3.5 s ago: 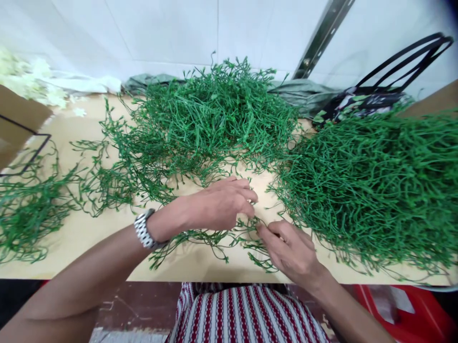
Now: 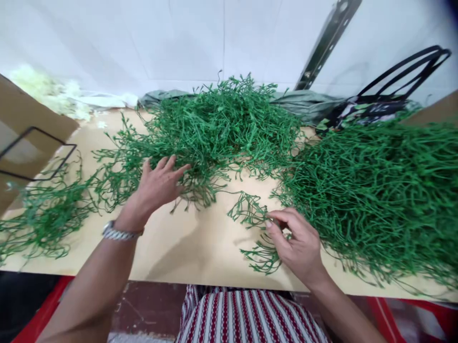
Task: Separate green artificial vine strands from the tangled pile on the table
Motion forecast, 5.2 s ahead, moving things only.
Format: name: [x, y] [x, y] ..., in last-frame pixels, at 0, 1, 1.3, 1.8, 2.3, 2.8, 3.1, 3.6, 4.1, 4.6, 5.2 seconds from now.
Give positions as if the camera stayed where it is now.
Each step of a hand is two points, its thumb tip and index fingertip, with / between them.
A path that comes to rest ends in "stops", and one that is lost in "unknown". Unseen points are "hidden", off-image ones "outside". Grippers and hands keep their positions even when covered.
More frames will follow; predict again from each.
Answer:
branched green vine sprig: [256, 229] [258, 242] [269, 244] [273, 243] [266, 247] [264, 244] [259, 242] [258, 240] [260, 243] [261, 242] [274, 283]
small bunch of green vine strands: hidden hidden hidden hidden [277, 215] [272, 231] [274, 225] [278, 213] [275, 221] [281, 221] [303, 277]
left hand: [184, 183]/[189, 163] [248, 215]/[252, 220] [266, 216]/[265, 216] [264, 216]/[270, 212] [271, 217]/[272, 223] [265, 232]/[261, 243] [254, 254]/[255, 270] [276, 219]/[278, 215] [263, 218]/[264, 217] [268, 219]/[265, 226] [280, 267]/[269, 273]
right hand: [270, 222]/[266, 217] [282, 221]/[267, 210] [268, 222]/[257, 201] [276, 215]/[273, 198] [276, 218]/[269, 211] [276, 234]/[272, 232] [289, 257]/[287, 265] [264, 227]/[258, 195] [263, 226]/[261, 220] [270, 224]/[271, 228] [295, 281]/[309, 285]

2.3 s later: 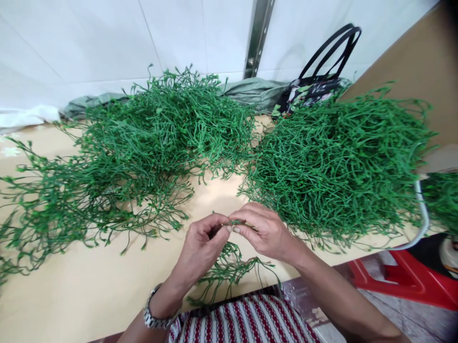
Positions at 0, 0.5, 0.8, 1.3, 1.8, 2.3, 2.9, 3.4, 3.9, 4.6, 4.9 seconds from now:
branched green vine sprig: [229, 264] [230, 257] [224, 257] [215, 263] [222, 261] [223, 260] [236, 311] [211, 264] stops
small bunch of green vine strands: [238, 223] [238, 239] [237, 234] [235, 223] [236, 230] [243, 228] [267, 289] [263, 204] [234, 234] [280, 200] [225, 233]
left hand: [232, 227]/[234, 231] [229, 244]/[227, 257] [218, 276]/[219, 295] [231, 233]/[236, 225] [223, 231]/[224, 229] [228, 231]/[227, 238] [239, 290]/[228, 301] [224, 234]/[216, 246] [224, 223]/[221, 230] [210, 212]/[205, 215] [213, 207]/[210, 211]
right hand: [236, 226]/[229, 220] [242, 241]/[239, 240] [257, 263]/[257, 272] [220, 245]/[214, 206] [224, 239]/[223, 232] [231, 235]/[235, 237] [258, 298]/[274, 295] [253, 195]/[251, 204] [222, 242]/[223, 244] [264, 196]/[256, 202] [214, 243]/[212, 234]

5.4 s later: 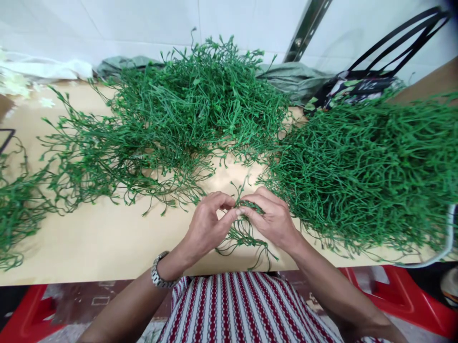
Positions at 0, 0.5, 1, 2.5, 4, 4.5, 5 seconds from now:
branched green vine sprig: [240, 233] [241, 233] [242, 229] [243, 253] [221, 207] [219, 208] [216, 196]
small bunch of green vine strands: [250, 207] [251, 209] [249, 209] [263, 244] outside [453, 107] hidden
left hand: [238, 209]/[236, 211] [239, 212]/[237, 216] [238, 207]/[237, 212] [233, 246]/[233, 256] [228, 194]/[226, 204] [233, 186]/[227, 193] [226, 169]/[223, 171]
right hand: [242, 207]/[240, 204] [240, 217]/[237, 202] [241, 213]/[241, 210] [270, 242]/[266, 251] outside [452, 100]/[447, 105] [286, 167]/[277, 161]

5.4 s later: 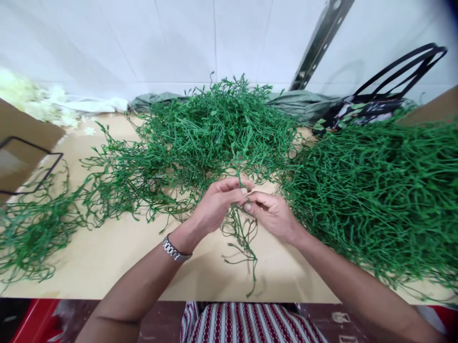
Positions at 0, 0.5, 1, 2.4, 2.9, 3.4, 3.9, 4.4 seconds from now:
branched green vine sprig: [240, 229] [248, 237] [240, 238] [254, 229] [263, 246] [262, 227] [261, 224] [267, 230]
small bunch of green vine strands: hidden hidden [254, 202] hidden hidden hidden [276, 229] hidden
left hand: [249, 191]/[253, 187] [248, 214]/[252, 210] [237, 205]/[238, 203] [207, 218]/[207, 203] [255, 229]/[265, 234] [256, 224]/[264, 225] [258, 226]/[263, 227] [258, 227]/[261, 232]
right hand: [244, 204]/[238, 207] [252, 204]/[246, 206] [264, 203]/[257, 204] [254, 231]/[243, 235] [249, 236]/[246, 237] [269, 229]/[261, 216] [265, 229]/[258, 222] [274, 240]/[271, 231]

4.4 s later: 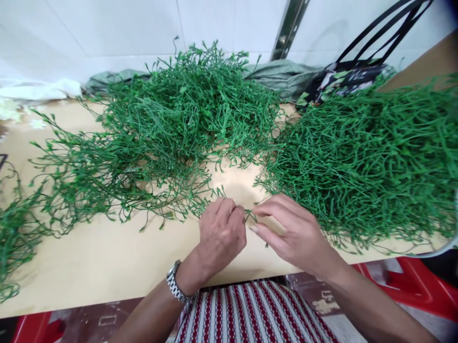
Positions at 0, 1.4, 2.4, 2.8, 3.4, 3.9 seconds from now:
branched green vine sprig: [248, 215] [250, 229] [254, 227] [251, 226] [254, 225] [250, 227]
small bunch of green vine strands: hidden [259, 225] [266, 222] [270, 229] [260, 227] hidden
left hand: [240, 214]/[244, 218] [249, 224]/[255, 228] [250, 225]/[252, 234] [245, 221]/[247, 230] [248, 227]/[247, 239] [248, 238]/[258, 240]
right hand: [255, 225]/[251, 217] [244, 236]/[235, 204] [256, 224]/[249, 216] [263, 230]/[252, 214] [261, 226]/[260, 232] [268, 232]/[267, 238]

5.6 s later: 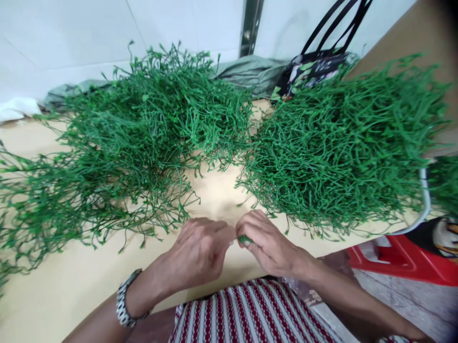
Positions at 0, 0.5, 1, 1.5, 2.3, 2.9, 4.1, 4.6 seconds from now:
branched green vine sprig: [235, 236] [235, 228] [235, 220] [225, 234] [225, 231] [229, 231] [243, 290] [204, 217]
small bunch of green vine strands: [245, 240] [247, 226] [248, 213] [237, 227] [242, 235] [239, 233] [253, 295] [278, 202]
left hand: [222, 241]/[223, 253] [209, 273]/[202, 287] [235, 221]/[240, 223] [234, 225]/[227, 233] [224, 235]/[226, 242] [225, 234]/[225, 249] [215, 288]/[215, 309] [217, 185]/[214, 195]

